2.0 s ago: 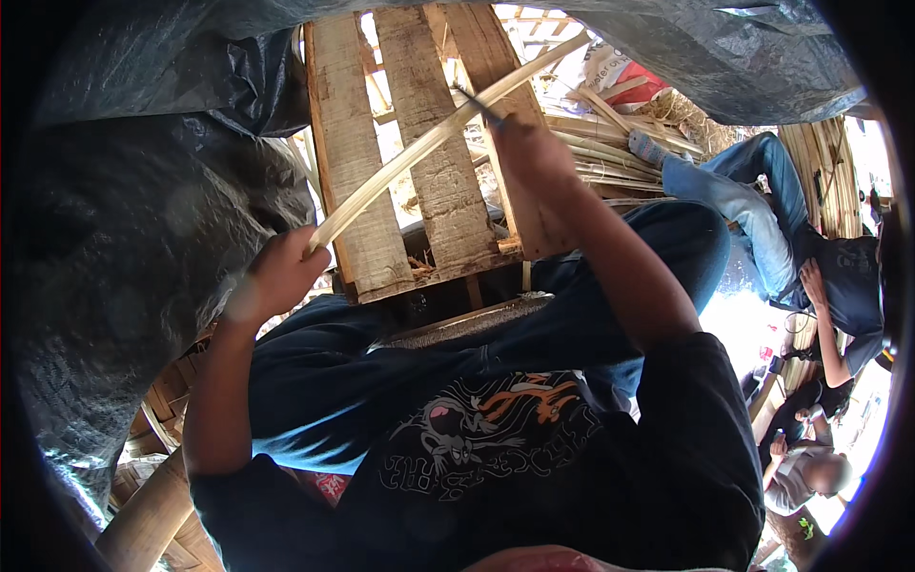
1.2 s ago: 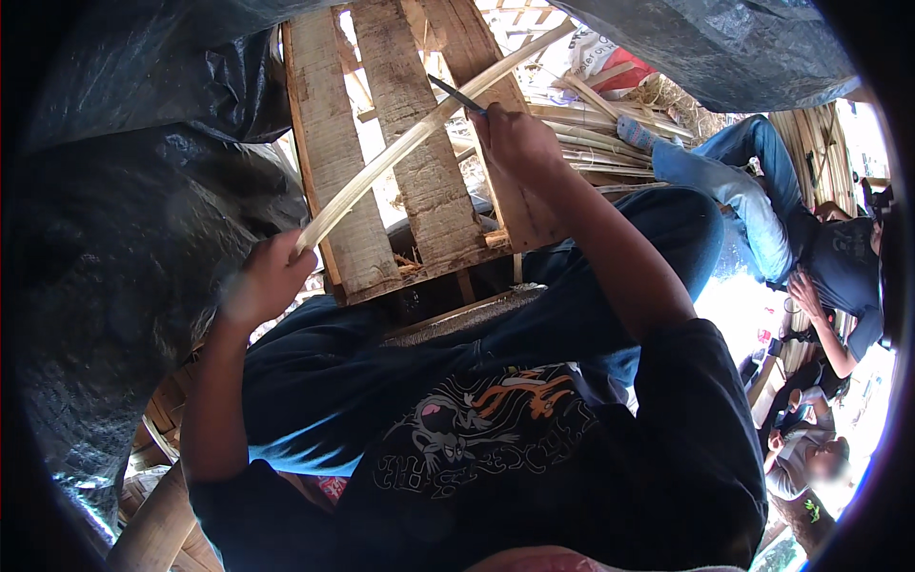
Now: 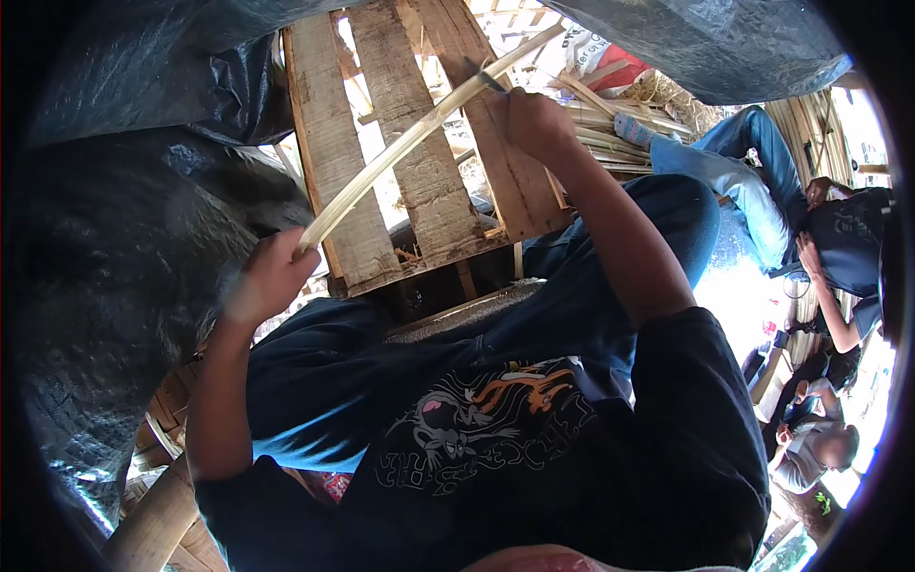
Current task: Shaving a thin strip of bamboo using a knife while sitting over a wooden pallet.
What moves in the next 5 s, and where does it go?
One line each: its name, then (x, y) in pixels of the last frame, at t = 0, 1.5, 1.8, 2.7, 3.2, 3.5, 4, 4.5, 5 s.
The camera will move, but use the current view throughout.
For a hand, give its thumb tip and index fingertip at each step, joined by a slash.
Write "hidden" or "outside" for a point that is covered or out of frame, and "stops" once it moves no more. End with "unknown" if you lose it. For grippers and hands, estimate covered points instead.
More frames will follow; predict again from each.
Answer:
long pale bamboo strip: (389, 157) (388, 162) (359, 172) (229, 227) outside hidden hidden (843, 225) (551, 274)
blue-handled knife: (493, 83) (580, 69) (582, 82) (568, 120) (596, 126) (726, 64) (867, 166) (871, 241) (665, 277)
left hand: (311, 252)/(304, 256) (283, 275)/(284, 269) (275, 266)/(269, 263) (330, 175)/(307, 155) (376, 29)/outside unknown
right hand: (505, 98)/(521, 109) (585, 84)/(597, 99) (588, 101)/(593, 116) (554, 118)/(554, 100) (576, 117)/(574, 110) (684, 45)/(632, 48) unknown

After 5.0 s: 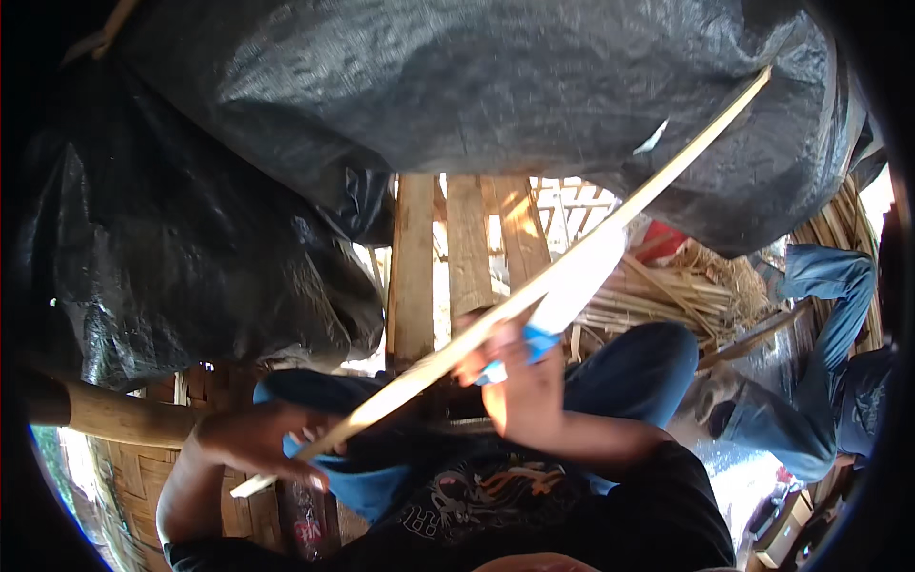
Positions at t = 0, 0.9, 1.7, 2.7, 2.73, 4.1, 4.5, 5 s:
long pale bamboo strip: (493, 322) (456, 338) (444, 313) (474, 325) (475, 324) (446, 358) (444, 363) (442, 354)
blue-handled knife: (549, 323) (488, 296) (463, 319) (465, 315) (466, 314) (473, 331) (478, 330) (490, 311)
left hand: (329, 481)/(353, 428) (448, 362)/(438, 376) (444, 338)/(454, 347) (445, 375)/(454, 362) (445, 374)/(455, 361) (437, 378)/(439, 370) (435, 377)/(442, 373) (429, 375)/(434, 369)
right hand: (503, 328)/(478, 334) (472, 316)/(486, 329) (474, 329)/(488, 322) (474, 328)/(488, 320) (475, 327)/(490, 320) (480, 350)/(497, 354) (478, 350)/(498, 353) (484, 334)/(507, 341)

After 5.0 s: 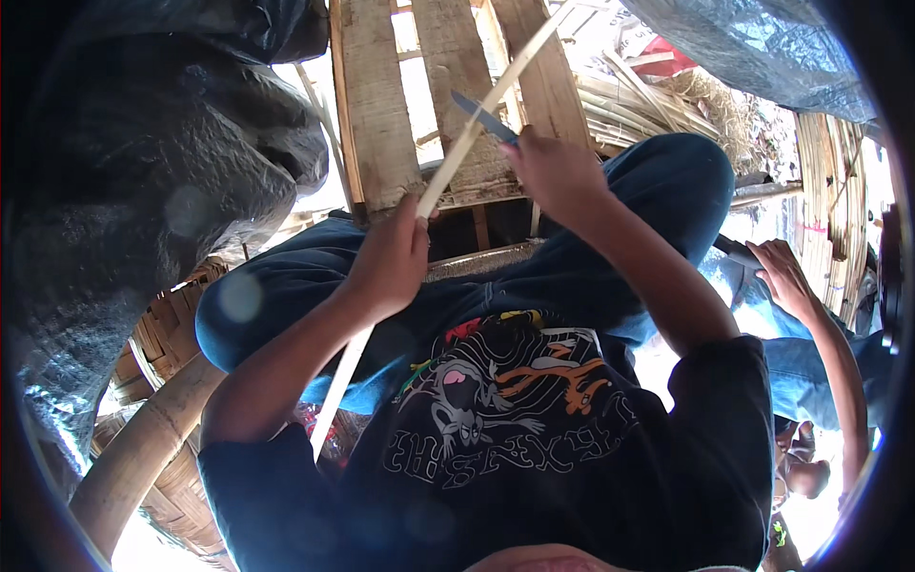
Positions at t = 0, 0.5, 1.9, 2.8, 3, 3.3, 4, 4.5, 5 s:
long pale bamboo strip: (433, 193) (427, 195) (460, 173) (465, 173) (471, 166) (449, 142) (414, 108) (428, 82) (416, 110)
blue-handled knife: (493, 124) (498, 112) (588, 42) (614, 46) (595, 65) (636, 45) (728, 57) outside (713, 8)
left hand: (420, 227)/(424, 217) (415, 229)/(423, 221) (400, 257)/(409, 255) (395, 279)/(400, 279) (393, 276)/(399, 276) (363, 275)/(372, 272) (380, 127)/(379, 118) (420, 95)/(430, 68) (442, 117)/(461, 88)
right hand: (490, 158)/(517, 165) (513, 147)/(529, 147) (592, 59)/(601, 65) (614, 64)/(614, 60) (617, 69)/(617, 68) (623, 59)/(632, 69) (710, 51)/(723, 68) (706, 2)/outside (708, 11)/(719, 25)

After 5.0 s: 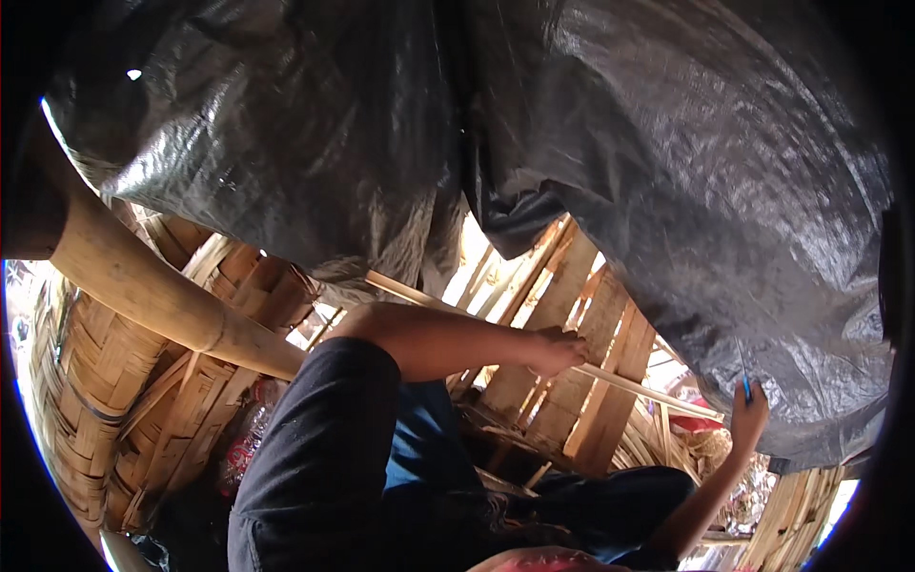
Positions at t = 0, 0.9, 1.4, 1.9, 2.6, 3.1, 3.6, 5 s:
blue-handled knife: (745, 380) (722, 393) (738, 219) (712, 202) (655, 248) (649, 246) (642, 233) (650, 254)
black plastic tarp: (543, 129) (488, 135) (532, 144) (583, 163) (593, 170) (589, 179) (584, 173) (667, 174)
left hand: (552, 370)/(574, 361) (377, 196)/(339, 148) (340, 174)/(317, 130) (476, 201)/(474, 197) (593, 224)/(590, 204) (596, 213)/(590, 199) (600, 220)/(591, 202) (584, 206)/(573, 187)
right hand: (740, 382)/(742, 392) (721, 377)/(726, 357) (739, 214)/(744, 191) (710, 198)/(721, 180) (667, 242)/(660, 223) (653, 246)/(656, 245) (643, 235)/(649, 239) (651, 262)/(652, 258)

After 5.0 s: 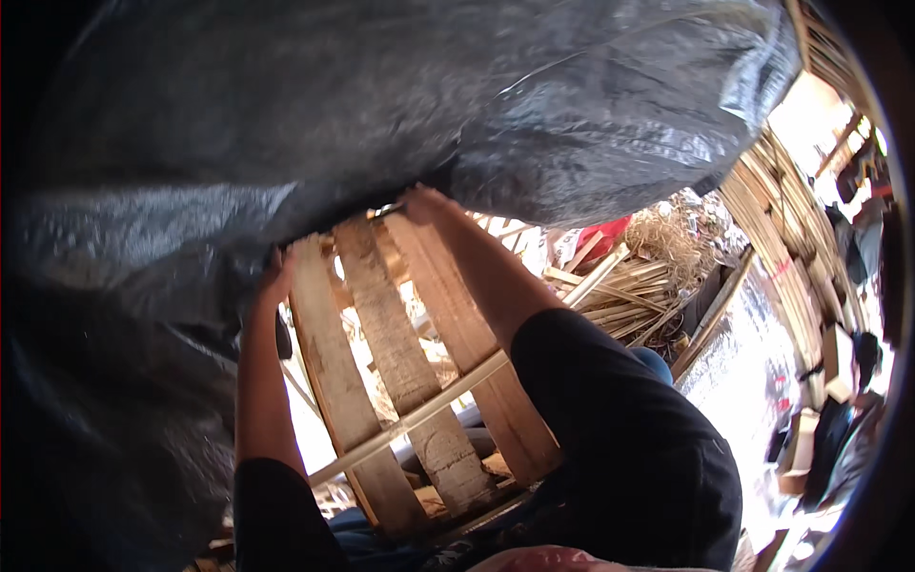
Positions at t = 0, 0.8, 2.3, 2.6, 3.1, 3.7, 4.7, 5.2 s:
long pale bamboo strip: (422, 415) (422, 415) (422, 415) (422, 415) (394, 377) (369, 418) (383, 388) (404, 368)
blue-handled knife: (393, 207) (477, 227) (462, 265) (478, 268) (455, 331) (374, 397) (267, 468) (267, 438)
black plastic tarp: (329, 129) (252, 215) (283, 144) (274, 166) stops
left hand: (294, 253)/(275, 243) (288, 324)/(271, 289) (280, 353)/(271, 338) (333, 457)/(308, 415) (328, 464)/(319, 437) (312, 464)/(304, 446) (288, 476)/(283, 459) (283, 451)/(283, 439)
right hand: (402, 213)/(400, 206) (491, 228)/(483, 219) (465, 274)/(469, 273) (476, 286)/(499, 277) (475, 363)/(477, 353) (410, 427)/(404, 403) (528, 380)/(527, 376) (576, 392)/(576, 388)

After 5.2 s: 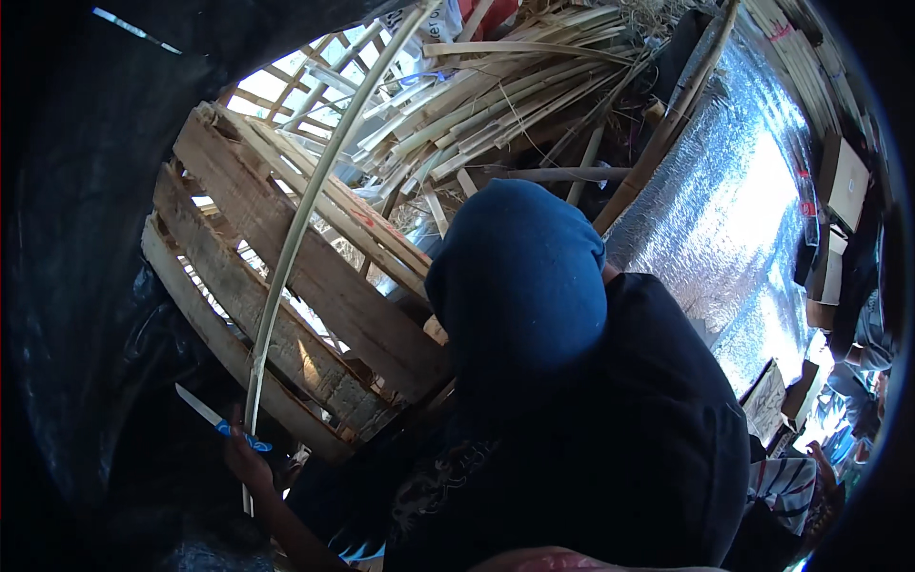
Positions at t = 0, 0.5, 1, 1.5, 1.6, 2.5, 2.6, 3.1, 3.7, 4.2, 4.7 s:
long pale bamboo strip: (279, 279) (270, 296) (258, 345) (224, 440) (232, 438) (257, 433) (258, 435) (260, 436) (267, 428) (264, 424) (262, 394)
blue-handled knife: (219, 423) (207, 437) (213, 445) (204, 433) (213, 432) (235, 424) (233, 425) (232, 424) (240, 429) (242, 429) (233, 429)
black plastic tarp: (93, 186) (93, 186) (93, 186) (93, 186) (93, 186) (93, 186) (93, 186) (93, 186) (93, 162) (98, 170) (75, 211)
thin bamboo stick: hidden hidden hidden hidden hidden hidden hidden (857, 174) outside outside outside
left hand: (232, 428)/(234, 409) (220, 446)/(221, 424) (225, 458)/(228, 438) (222, 453)/(223, 443) (227, 452)/(229, 438) (249, 439)/(259, 436) (248, 439)/(259, 439) (248, 438)/(258, 436) (255, 443)/(264, 436) (256, 446)/(262, 442) (248, 440)/(247, 421)
right hand: (523, 196)/(523, 189) (547, 173)/(550, 168) (539, 161)/(543, 156) (685, 62)/(682, 55) (761, 64)/(764, 63) (850, 128)/(850, 138) (852, 128)/(852, 139) (849, 144)/(850, 145) (749, 234)/(752, 230) (691, 117)/(698, 108) (584, 42)/(598, 39)

